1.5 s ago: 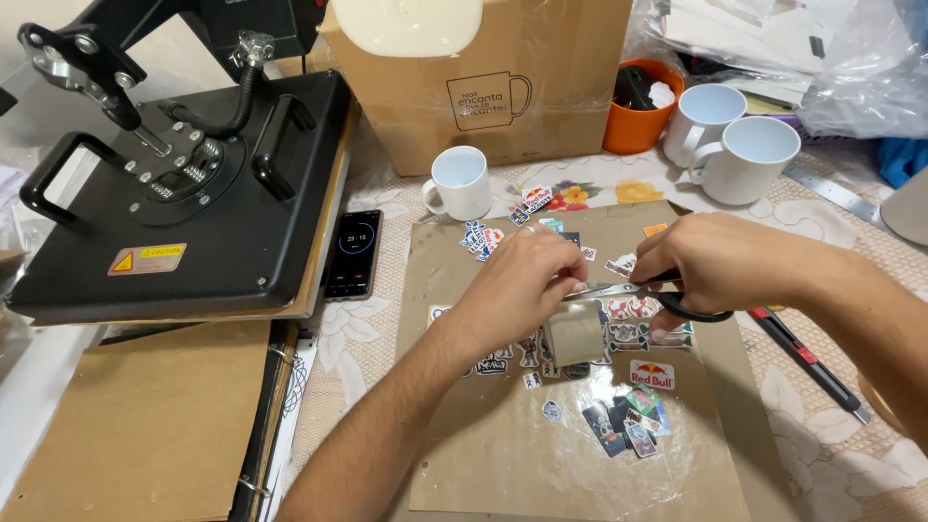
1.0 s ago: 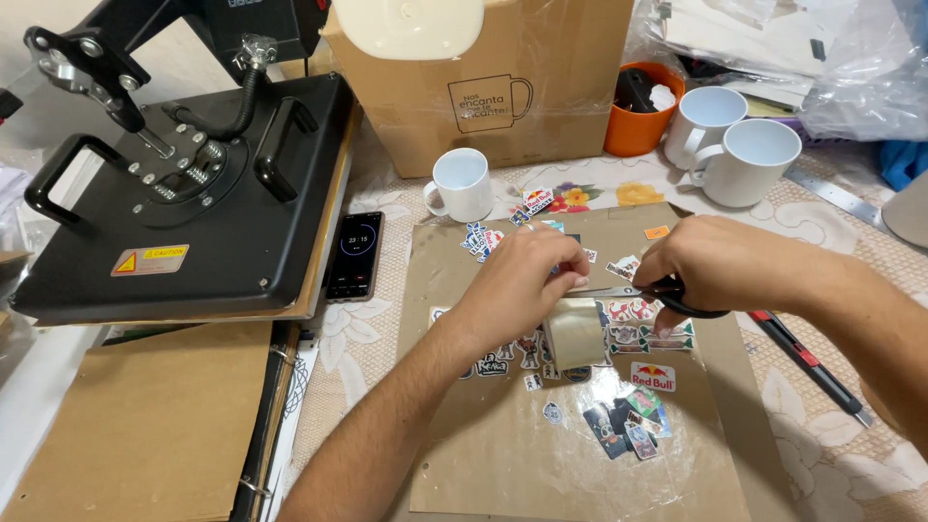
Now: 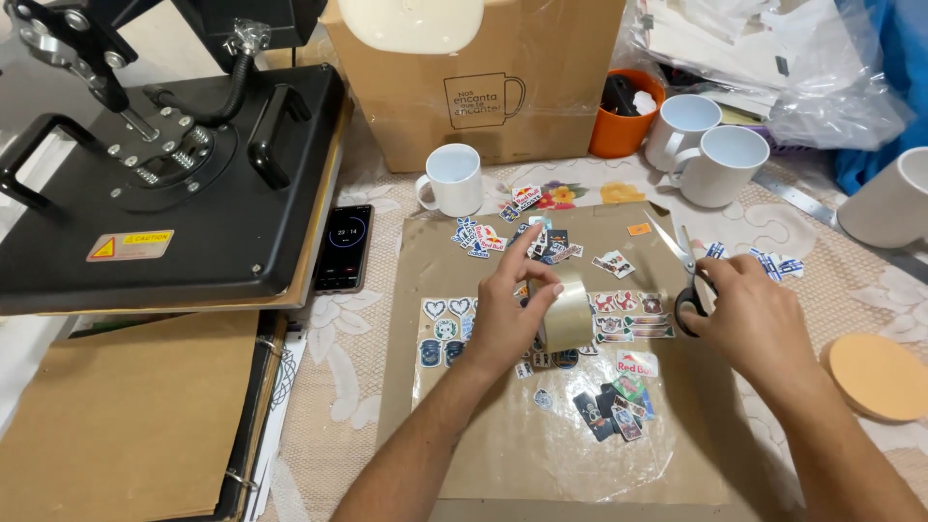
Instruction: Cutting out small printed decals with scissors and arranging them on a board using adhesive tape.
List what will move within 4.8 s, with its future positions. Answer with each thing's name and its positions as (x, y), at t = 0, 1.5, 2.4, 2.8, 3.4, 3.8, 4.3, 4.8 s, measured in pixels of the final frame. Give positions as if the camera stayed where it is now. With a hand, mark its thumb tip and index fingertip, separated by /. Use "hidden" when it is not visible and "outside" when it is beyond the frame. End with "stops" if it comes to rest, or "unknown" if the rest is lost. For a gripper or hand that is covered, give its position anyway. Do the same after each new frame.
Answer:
wide roll of clear tape: (563, 313) (565, 311) (565, 296) (628, 257) (777, 221) (786, 215) stops
strip of clear tape: hidden hidden (547, 269) (556, 279) (575, 300) (594, 320) (615, 354) (626, 348)
left hand: (558, 285)/(540, 223) (552, 273)/(505, 200) (569, 277)/(505, 197) (563, 264)/(492, 200) (567, 287)/(564, 283) (558, 305)/(580, 318) (606, 358)/(605, 356) (608, 401)/(624, 374)
right hand: (686, 312)/(702, 265) (575, 272)/(572, 266) (554, 318)/(545, 315) (627, 318)/(636, 304) (707, 205)/(713, 174) (592, 357)/(621, 321) (657, 346)/(618, 371) (662, 350)/(662, 356)

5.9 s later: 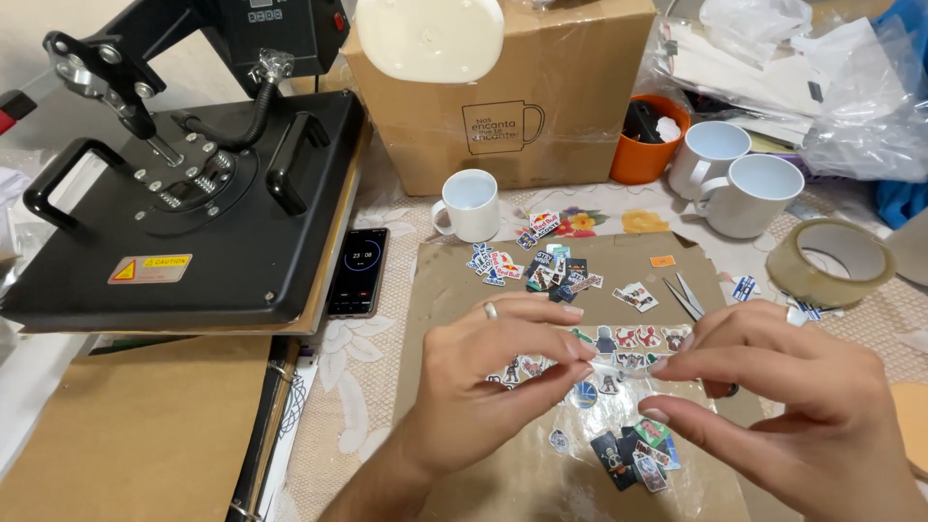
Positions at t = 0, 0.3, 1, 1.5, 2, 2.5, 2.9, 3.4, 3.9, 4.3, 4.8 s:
black-handled scissors: (696, 316) (696, 316) (696, 316) (696, 316) (696, 316) (696, 316) (696, 316) (696, 316) (696, 316) (696, 316) (713, 337)
strip of clear tape: (624, 362) (622, 368) (621, 350) (625, 339) (624, 344) (619, 345) (624, 343) (605, 338) (613, 339) (598, 332) (572, 433)
left hand: (587, 363)/(575, 361) (586, 366)/(580, 326) (583, 359)/(584, 347) (589, 340)/(592, 330) (595, 341)/(602, 330) (604, 341)/(605, 322) (595, 350)/(604, 349) (593, 338)/(561, 336) (596, 339)/(602, 330) (593, 336)/(597, 321) (567, 450)/(562, 401)
right hand: (645, 410)/(660, 378) (651, 384)/(658, 372) (713, 311)/(657, 338) (656, 339)/(681, 342) (641, 361)/(651, 357) (638, 354)/(644, 356) (645, 349)/(650, 354) (629, 352)/(645, 345) (631, 352)/(639, 354) (746, 318)/(745, 272) (725, 376)/(729, 347)

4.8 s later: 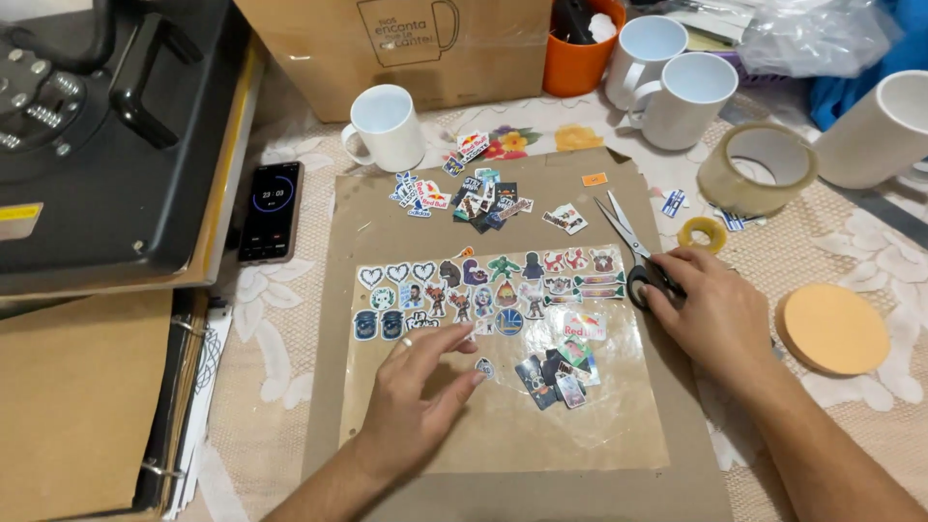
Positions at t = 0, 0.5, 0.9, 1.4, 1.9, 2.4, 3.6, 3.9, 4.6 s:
black-handled scissors: (637, 251) (657, 266) (656, 246) (621, 331) (506, 359) (516, 352) (604, 317) (669, 302) (638, 308)
strip of clear tape: (481, 358) (508, 258) (432, 274) (430, 314) (482, 339) (490, 341) hidden hidden hidden
small snippet of clear tape: hidden hidden hidden hidden hidden hidden (478, 322) (485, 339) (485, 364)
left hand: (477, 375)/(470, 327) (500, 265)/(503, 253) (423, 273)/(429, 270) (413, 314)/(433, 302) (476, 328)/(481, 323) (480, 328)/(495, 325) (467, 325)/(443, 281) (475, 340)/(454, 287) (468, 362)/(438, 302)
right hand: (645, 288)/(652, 260) (656, 301)/(663, 274) (679, 301)/(664, 261) (592, 357)/(606, 311) (482, 412)/(492, 374) (493, 398)/(515, 392) (601, 347)/(606, 308) (680, 347)/(695, 295) (488, 374)/(496, 367)

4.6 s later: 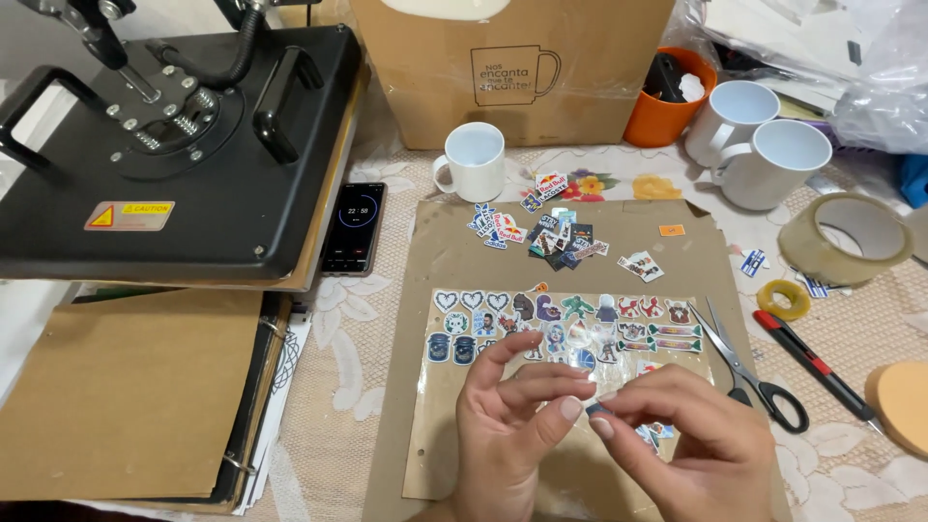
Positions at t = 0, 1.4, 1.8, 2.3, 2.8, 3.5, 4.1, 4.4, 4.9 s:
small snippet of clear tape: (592, 406) (589, 375) (591, 371) (582, 371) (579, 364) (591, 366) (592, 354) stops
left hand: (578, 402)/(540, 338) (579, 375)/(541, 320) (573, 374)/(538, 318) (569, 376)/(515, 302) (568, 371)/(511, 278) (583, 379)/(542, 320) (583, 361)/(540, 265) (575, 357)/(539, 255) (578, 356)/(556, 264)
right hand: (594, 416)/(605, 410) (599, 384)/(603, 389) (604, 380)/(609, 381) (600, 387)/(594, 376) (598, 376)/(590, 363) (607, 369)/(610, 373) (601, 353)/(614, 365) (614, 344)/(616, 358) (608, 379)/(609, 355)

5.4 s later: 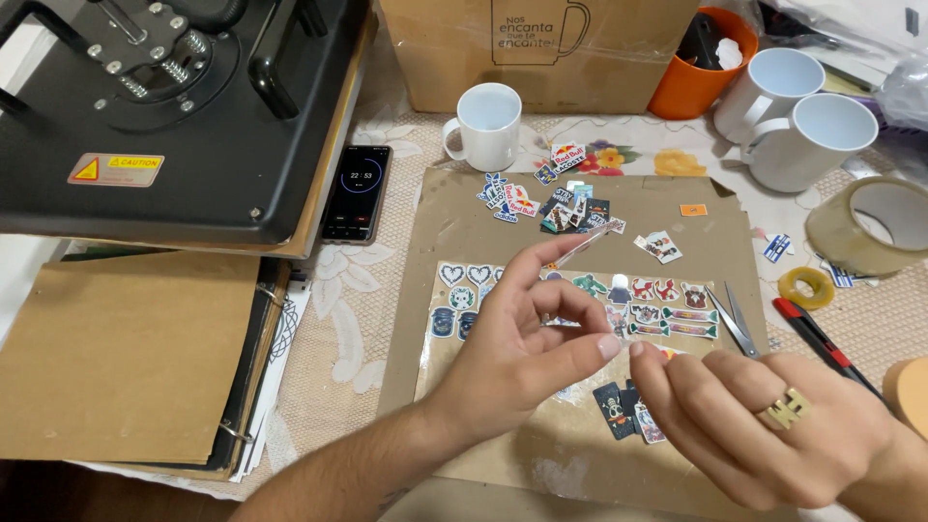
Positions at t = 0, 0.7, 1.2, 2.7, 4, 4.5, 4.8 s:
small white printed decal: hidden hidden hidden (565, 350) (558, 375) (566, 344) (568, 341)
left hand: (611, 345)/(591, 240) (617, 339)/(589, 254) (613, 350)/(572, 252) (510, 320)/(482, 266) (541, 366)/(543, 358) (506, 329)/(501, 277) (541, 367)/(561, 321)
right hand: (654, 389)/(646, 353) (664, 387)/(644, 352) (631, 368)/(635, 339) (578, 356)/(579, 345) (580, 374)/(575, 372) (576, 345)/(573, 346) (568, 340)/(586, 352)

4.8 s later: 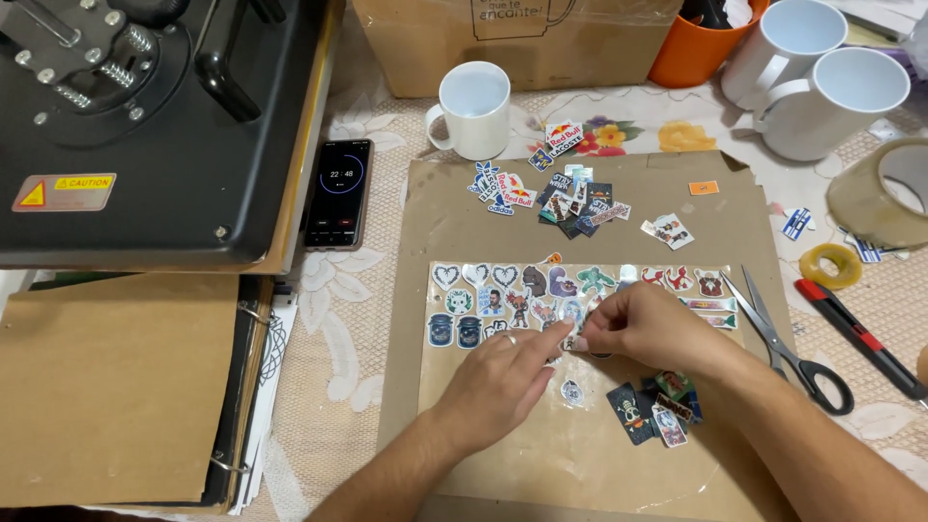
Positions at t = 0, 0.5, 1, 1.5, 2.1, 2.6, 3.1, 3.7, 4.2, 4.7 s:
black-handled scissors: (776, 344) (776, 344) (776, 344) (776, 344) (776, 344) (776, 344) (781, 347) (643, 440) (635, 430) (617, 405)
strip of clear tape: hidden hidden hidden hidden hidden hidden hidden (602, 415) (604, 405) (586, 380)
left hand: (547, 373)/(566, 325) (544, 368)/(558, 314) (562, 391)/(569, 321) (569, 405)/(580, 329) (547, 387)/(555, 318) (523, 357)/(549, 319) (537, 346)/(546, 336) (590, 412)/(608, 401) (596, 400)/(611, 399) (590, 384)/(572, 379)
right hand: (574, 341)/(594, 353) (572, 343)/(591, 355) (586, 338)/(597, 359) (588, 336)/(609, 349) (660, 321)/(684, 327) (725, 359)/(742, 335) (787, 394)/(801, 352) (607, 489)/(636, 448) (617, 456)/(629, 441) (672, 427)/(648, 398)

